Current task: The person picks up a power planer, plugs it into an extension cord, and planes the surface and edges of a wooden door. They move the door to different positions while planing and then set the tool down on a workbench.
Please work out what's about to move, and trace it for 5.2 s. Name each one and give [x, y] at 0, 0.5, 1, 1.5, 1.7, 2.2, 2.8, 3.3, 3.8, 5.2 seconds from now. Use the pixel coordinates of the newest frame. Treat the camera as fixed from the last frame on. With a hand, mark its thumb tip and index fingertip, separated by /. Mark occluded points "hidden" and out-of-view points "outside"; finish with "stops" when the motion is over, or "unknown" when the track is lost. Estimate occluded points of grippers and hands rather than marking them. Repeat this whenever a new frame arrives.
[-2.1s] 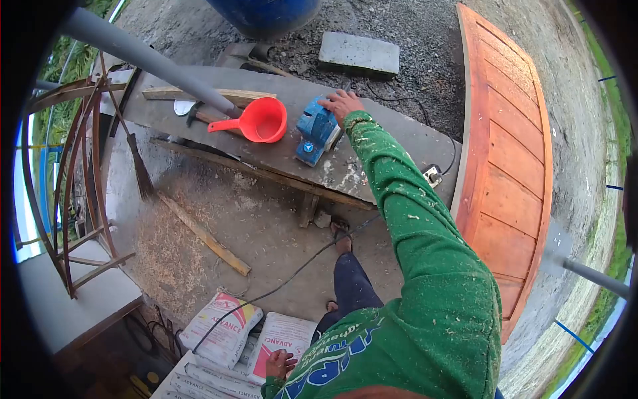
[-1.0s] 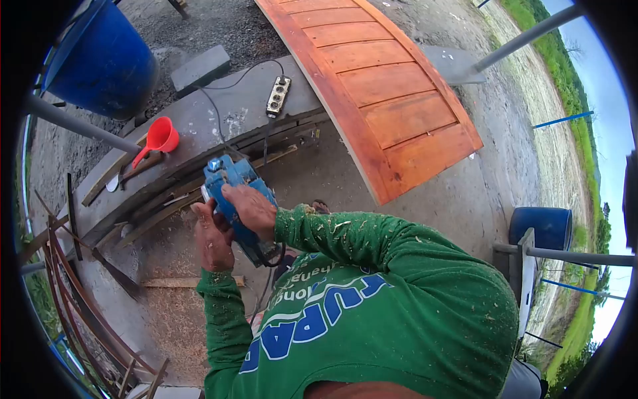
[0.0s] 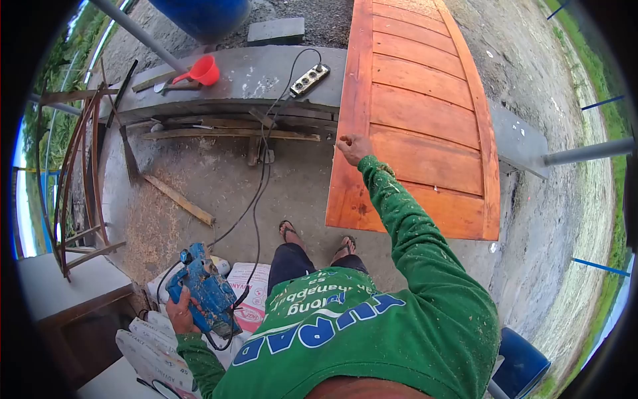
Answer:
blue electric power planer: [206, 289] [181, 250] [177, 203] [184, 178] [184, 177] [180, 209] [212, 284] [286, 324] [350, 324] [476, 325]
white extension power strip: [309, 80] [309, 80] [309, 80] [307, 80] [311, 82] [300, 94] [293, 196] [358, 247] [399, 235] [396, 221]
left hand: [184, 286]/[187, 292] [164, 246]/[167, 253] [162, 200]/[162, 207] [172, 176]/[172, 181] [172, 176]/[171, 181] [168, 212]/[168, 213] [203, 296]/[201, 293] [290, 344]/[279, 340] [358, 339]/[349, 339] [478, 340]/[468, 337]
right hand: [339, 142]/[343, 138] [327, 78]/[335, 75] [316, 64]/[323, 65] [314, 67]/[322, 68] [303, 83]/[321, 88] [284, 105]/[308, 104] [273, 205]/[296, 208] [344, 241]/[340, 241] [396, 232]/[395, 233] [517, 254]/[518, 252]

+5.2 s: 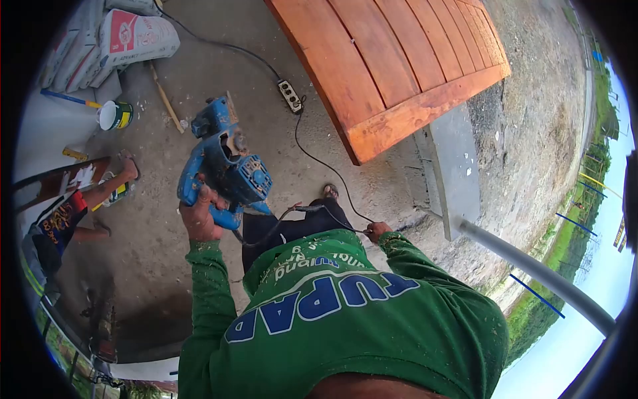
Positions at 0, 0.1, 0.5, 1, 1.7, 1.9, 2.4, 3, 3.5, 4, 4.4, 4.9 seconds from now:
blue electric power planer: [227, 162] [266, 173] [357, 222] [359, 212] [334, 162] [322, 135] [297, 110] [354, 199] [337, 166] [319, 129] [307, 103] [290, 71]
left hand: [206, 185]/[202, 174] [246, 191]/[242, 183] [344, 238]/[341, 235] [348, 226]/[348, 223] [325, 179]/[321, 175] [308, 150]/[308, 148] [280, 120]/[283, 122] [343, 213]/[340, 212] [323, 180]/[323, 178] [304, 142]/[306, 142] [296, 119]/[296, 119] [274, 84]/[274, 87]
right hand: [366, 232]/[369, 233] [379, 236]/[381, 234] [412, 242]/[412, 240] [421, 241]/[422, 239] [409, 229]/[412, 229] [398, 227]/[401, 227] [387, 219]/[389, 218] [415, 246]/[417, 244] [407, 234]/[410, 233] [392, 195]/[392, 194] [385, 151]/[381, 157] [381, 145]/[380, 154]

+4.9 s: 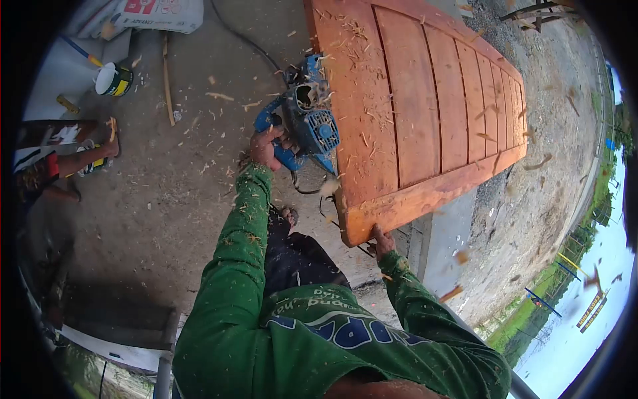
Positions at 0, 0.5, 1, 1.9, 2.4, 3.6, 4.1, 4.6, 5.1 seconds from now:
blue electric power planer: [304, 117] [308, 49] [323, 4] [299, 219] [324, 220] [315, 62] [316, 245] [326, 212] [326, 155]
left hand: [279, 129]/[278, 130] [284, 57]/[284, 59] [299, 6]/[297, 8] [272, 224]/[272, 223] [299, 233]/[299, 224] [288, 61]/[289, 62] [287, 253]/[290, 245] [297, 218]/[296, 208] [294, 165]/[294, 157]
right hand: [379, 225]/[374, 232] [377, 217]/[372, 222] [377, 198]/[371, 204] [339, 308]/[342, 301] [350, 319]/[354, 316] [344, 286]/[346, 283] [343, 338]/[344, 334] [347, 333]/[346, 330] [350, 323]/[347, 322]

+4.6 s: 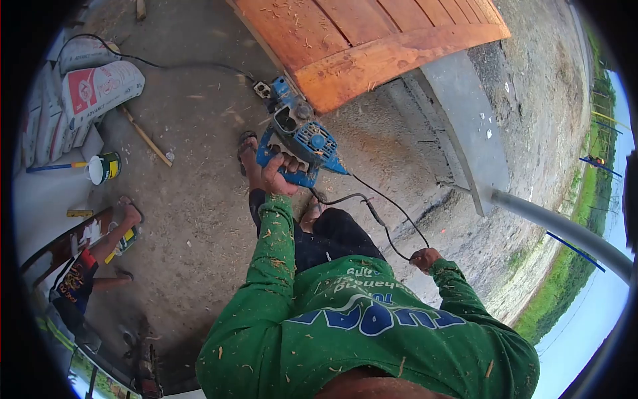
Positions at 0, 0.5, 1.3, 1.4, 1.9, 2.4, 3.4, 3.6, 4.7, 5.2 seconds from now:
blue electric power planer: [300, 135] [268, 87] [223, 24] [221, 23] [205, 6] outside outside outside [295, 145] [297, 131]
left hand: [273, 154]/[272, 148] [243, 110]/[243, 106] [199, 40]/[204, 43] [199, 41]/[203, 42] [188, 21]/[191, 21] outside outside outside [271, 169]/[272, 159] [281, 159]/[279, 150]
right hand: [411, 264]/[411, 262] [403, 249]/[402, 250] [353, 191]/[360, 194] [348, 183]/[358, 188] [315, 141]/[323, 149] [284, 102]/[292, 112] [242, 50]/[249, 61] [235, 41]/[241, 50] [395, 257]/[399, 257] [398, 245]/[401, 245]

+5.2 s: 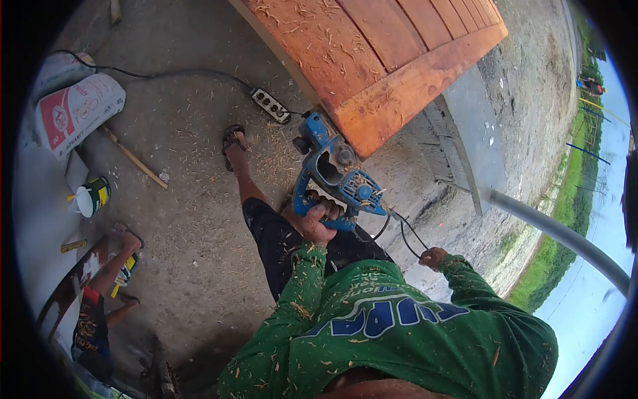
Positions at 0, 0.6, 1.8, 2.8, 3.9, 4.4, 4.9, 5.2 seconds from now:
blue electric power planer: [335, 175] [294, 116] outside outside hidden [183, 46] [172, 1] hidden
left hand: [321, 207]/[316, 195] [271, 149]/[269, 141] [160, 10]/[167, 10] outside unknown
right hand: [419, 264]/[421, 262] [423, 264]/[424, 265] [363, 201]/[360, 199] [274, 92]/[276, 98] unknown

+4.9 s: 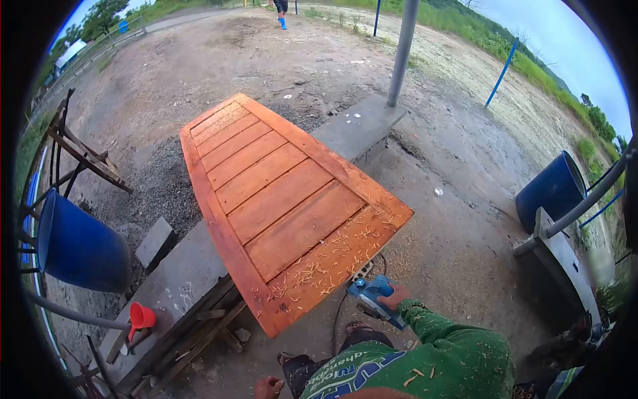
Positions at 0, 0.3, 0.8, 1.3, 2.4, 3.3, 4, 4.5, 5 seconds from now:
blue electric power planer: [377, 298] [363, 333] [493, 398] [370, 360] [269, 377] [277, 366] [272, 358] [278, 352] [297, 339]
left hand: [283, 379]/[280, 379] [257, 379]/[257, 377] outside/[380, 398] [278, 398]/[276, 392] outside/[266, 398] [273, 383]/[274, 378] [265, 375]/[267, 371] [269, 368]/[272, 365] [285, 359]/[289, 354]
right hand: [377, 299]/[390, 286] [374, 339]/[381, 337] outside [384, 377]/[386, 368] [269, 398]/[279, 387] [287, 382]/[287, 380] [276, 371]/[279, 367] [282, 366]/[284, 363] [304, 354]/[305, 350]

